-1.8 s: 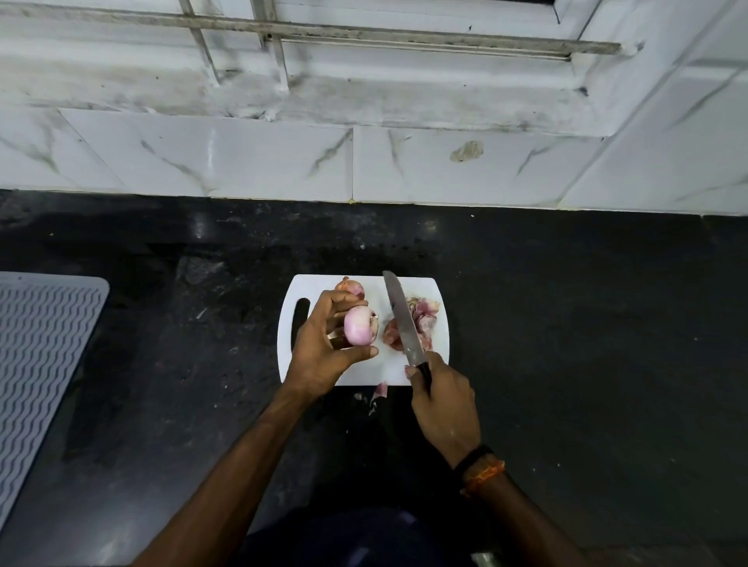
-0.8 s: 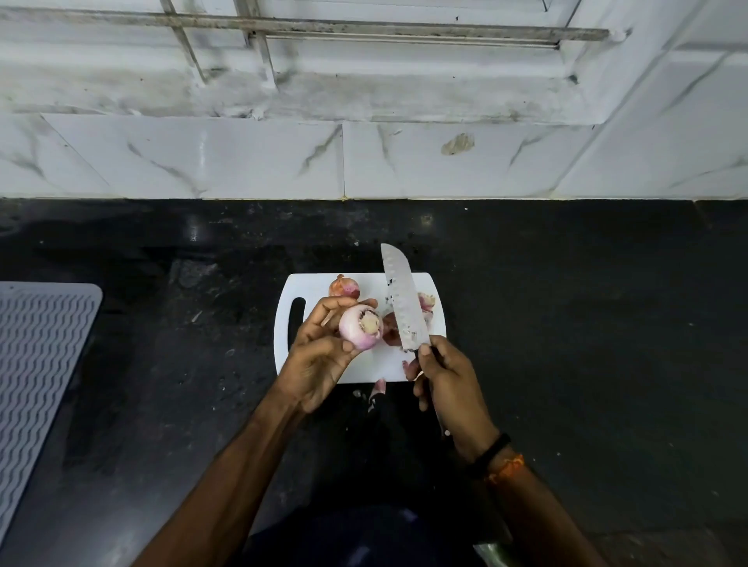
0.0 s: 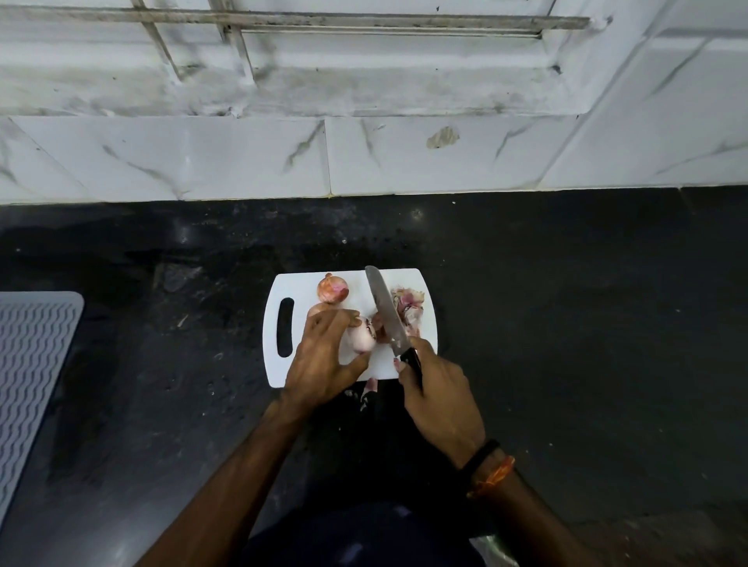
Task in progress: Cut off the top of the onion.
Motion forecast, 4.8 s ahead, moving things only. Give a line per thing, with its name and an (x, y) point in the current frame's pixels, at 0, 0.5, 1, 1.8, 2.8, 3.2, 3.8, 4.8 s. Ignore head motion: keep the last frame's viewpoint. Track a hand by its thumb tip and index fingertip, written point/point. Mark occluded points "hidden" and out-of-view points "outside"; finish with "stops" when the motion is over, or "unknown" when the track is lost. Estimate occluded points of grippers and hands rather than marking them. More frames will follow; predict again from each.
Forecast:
kitchen knife with black handle: (392, 324) (378, 331) (374, 330) (371, 327) (374, 331) (373, 337) (380, 329) (369, 327)
left hand: (368, 352)/(358, 323) (370, 350)/(359, 332) (367, 353)/(357, 331) (365, 359)/(362, 337) (365, 363)/(364, 340) (367, 355)/(356, 330) (369, 349)/(354, 323) (369, 346)/(355, 319)
right hand: (400, 360)/(399, 343) (387, 366)/(388, 336) (381, 365)/(384, 332) (372, 365)/(380, 323) (369, 372)/(382, 332) (375, 376)/(381, 334) (386, 365)/(392, 330) (376, 365)/(379, 329)

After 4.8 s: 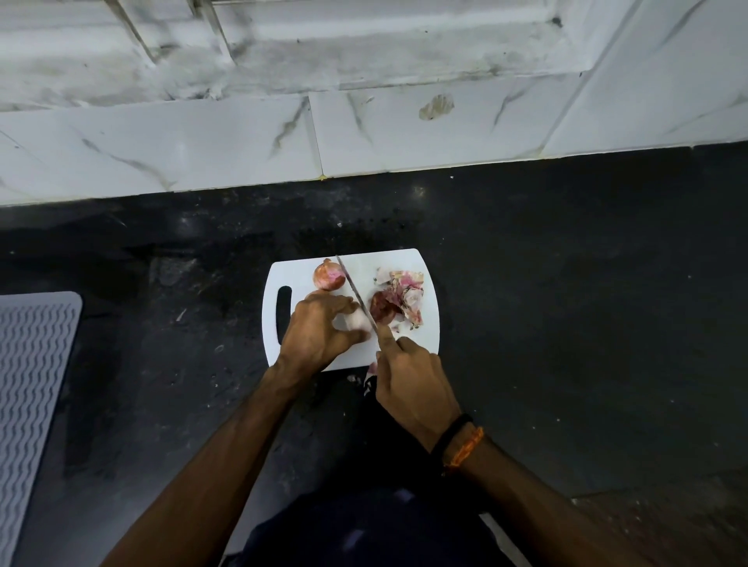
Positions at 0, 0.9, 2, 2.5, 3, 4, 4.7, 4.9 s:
kitchen knife with black handle: (367, 312) (370, 306) (366, 298) (366, 303) (372, 316) (385, 309) (374, 323) (375, 317)
peeled pale pink onion: (355, 320) (354, 312) (352, 305) (349, 304) (351, 312) (359, 324) stops
left hand: (369, 331)/(353, 304) (367, 323)/(354, 296) (362, 315)/(353, 293) (357, 313)/(348, 291) (364, 329)/(352, 299) (368, 343)/(352, 313) (365, 337)/(353, 311) (365, 344)/(355, 310)
right hand: (376, 350)/(377, 313) (381, 341)/(379, 307) (378, 339)/(378, 313) (376, 345)/(377, 311) (381, 355)/(385, 316) (397, 348)/(396, 316) (388, 361)/(386, 327) (388, 359)/(386, 329)

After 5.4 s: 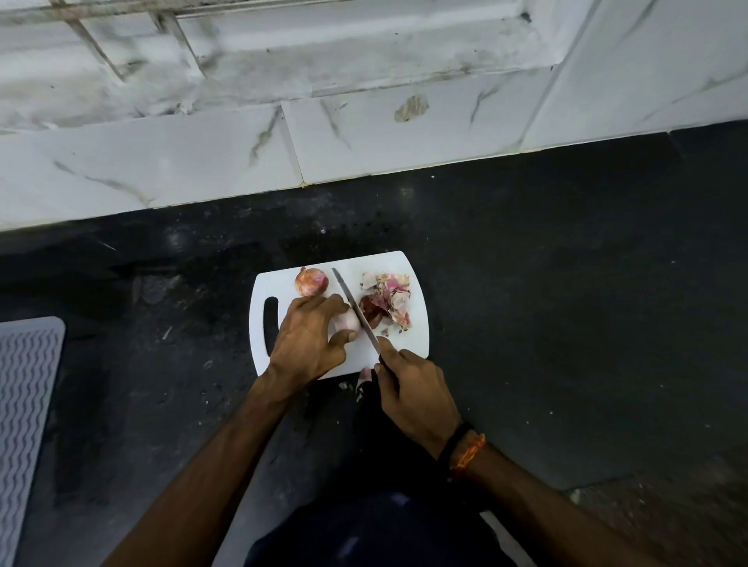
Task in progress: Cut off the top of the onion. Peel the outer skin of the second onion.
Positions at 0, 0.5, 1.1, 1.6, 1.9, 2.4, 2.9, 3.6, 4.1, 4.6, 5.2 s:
kitchen knife with black handle: (363, 321) (363, 319) (359, 315) (356, 311) (362, 323) (362, 321) (379, 311) (391, 322) (378, 322) (372, 323) (379, 317)
peeled pale pink onion: (344, 323) (343, 321) (343, 317) (340, 314) (341, 314) (331, 317) (323, 331) (314, 311) (267, 272) (278, 285) hidden
left hand: (352, 336)/(343, 316) (359, 330)/(342, 304) (354, 323)/(342, 301) (349, 321)/(341, 304) (354, 325)/(340, 301) (344, 333)/(323, 298) (341, 346)/(316, 311) (334, 325)/(305, 310) (283, 282)/(262, 257) (294, 290)/(284, 268) (328, 295)/(322, 267)
right hand: (377, 361)/(376, 331) (369, 351)/(372, 319) (370, 359)/(371, 326) (369, 355)/(370, 326) (375, 367)/(375, 345) (376, 353)/(375, 323) (392, 348)/(394, 333) (401, 366)/(400, 350) (392, 363)/(391, 353) (387, 364)/(386, 350) (389, 356)/(387, 344)

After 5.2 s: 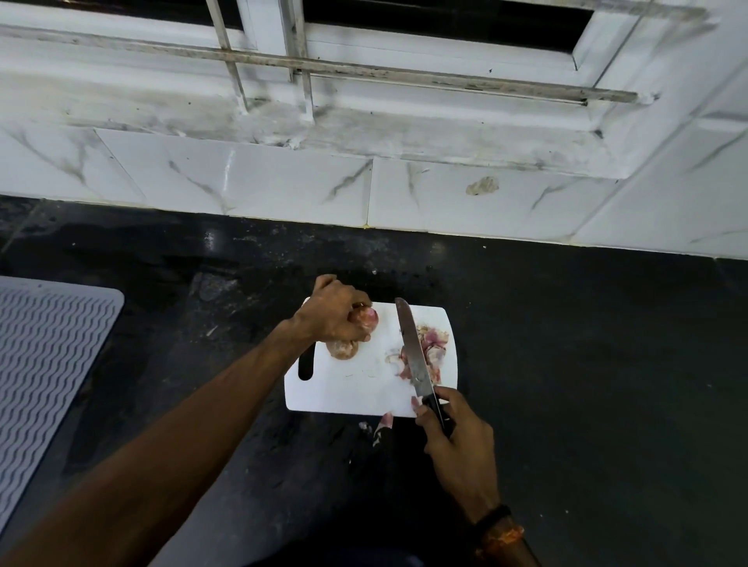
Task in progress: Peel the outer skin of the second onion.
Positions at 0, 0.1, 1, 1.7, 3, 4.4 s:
kitchen knife with black handle: (418, 367) (422, 363) (412, 368) (398, 370) (401, 370) (395, 368)
small reddish onion: (363, 319) (368, 314) (378, 367) stops
left hand: (369, 333)/(369, 305) (374, 331)/(375, 303) (385, 382)/(375, 366) (384, 384)/(383, 355) (389, 380)/(389, 373) (378, 373)/(386, 364)
right hand: (420, 408)/(420, 395) (425, 405)/(424, 393) (420, 416)/(414, 397) (404, 411)/(408, 372) (406, 406)/(409, 368) (400, 409)/(405, 374)

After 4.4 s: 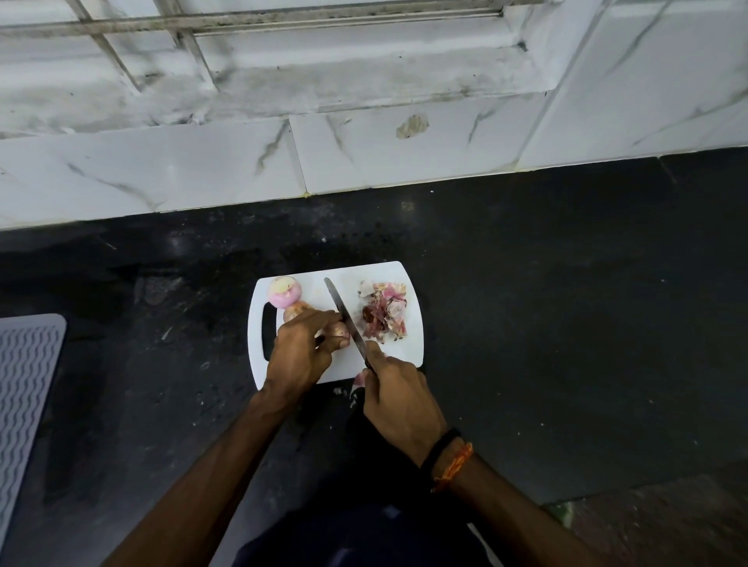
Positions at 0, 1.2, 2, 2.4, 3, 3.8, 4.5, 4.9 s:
kitchen knife with black handle: (352, 330) (351, 331) (355, 330) (349, 321) (351, 328) (358, 340) (363, 327) (374, 317)
small reddish onion: (335, 334) (334, 332) (339, 336) (337, 331) (339, 330) (341, 333) (324, 319) (327, 313)
left hand: (339, 338)/(344, 327) (331, 341)/(340, 333) (338, 351)/(344, 333) (337, 347)/(344, 337) (346, 337)/(344, 339) (349, 347)/(339, 322) (336, 337)/(314, 305) (331, 328)/(325, 299)
right hand: (363, 368)/(364, 333) (364, 376)/(365, 342) (368, 369)/(368, 340) (363, 363)/(364, 329) (364, 380)/(368, 338) (375, 391)/(377, 353) (378, 373)/(378, 344) (386, 357)/(383, 339)

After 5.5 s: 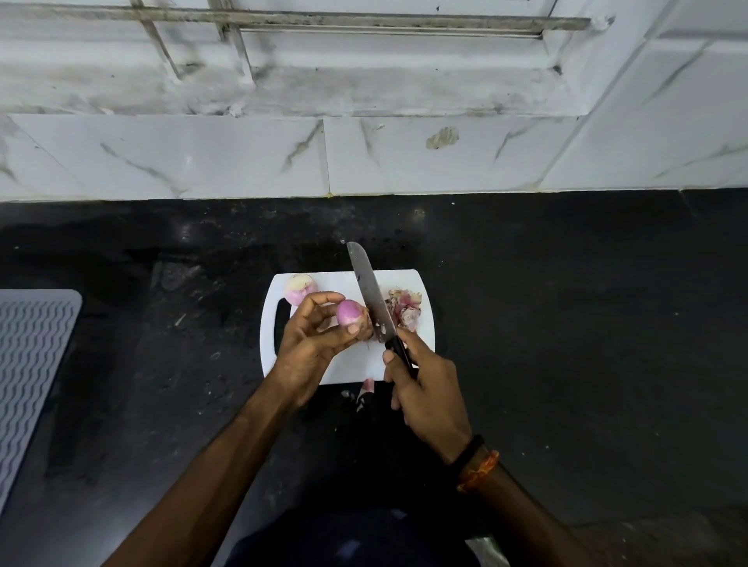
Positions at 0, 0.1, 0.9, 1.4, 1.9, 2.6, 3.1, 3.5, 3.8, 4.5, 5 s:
kitchen knife with black handle: (379, 312) (382, 316) (374, 334) (376, 334) (372, 333) (370, 334) (370, 335) (368, 335) (372, 346) (371, 343) (370, 351)
small reddish onion: (349, 314) (349, 323) (356, 339) (357, 338) (356, 337) (354, 336) (354, 336) (354, 336) (355, 340) (355, 344) (355, 350)
left hand: (361, 330)/(346, 303) (362, 341)/(342, 313) (362, 351)/(359, 331) (361, 347)/(361, 323) (359, 347)/(359, 325) (359, 350)/(355, 329) (359, 350)/(359, 329) (360, 352)/(359, 331) (362, 353)/(359, 337) (352, 359)/(359, 330) (348, 374)/(354, 346)
right hand: (391, 351)/(385, 330) (391, 355)/(387, 334) (387, 372)/(383, 351) (386, 371)/(384, 351) (383, 378)/(384, 349) (379, 380)/(380, 346) (379, 376)/(381, 345) (373, 380)/(379, 345) (373, 389)/(384, 352) (373, 379)/(379, 348) (377, 396)/(383, 357)

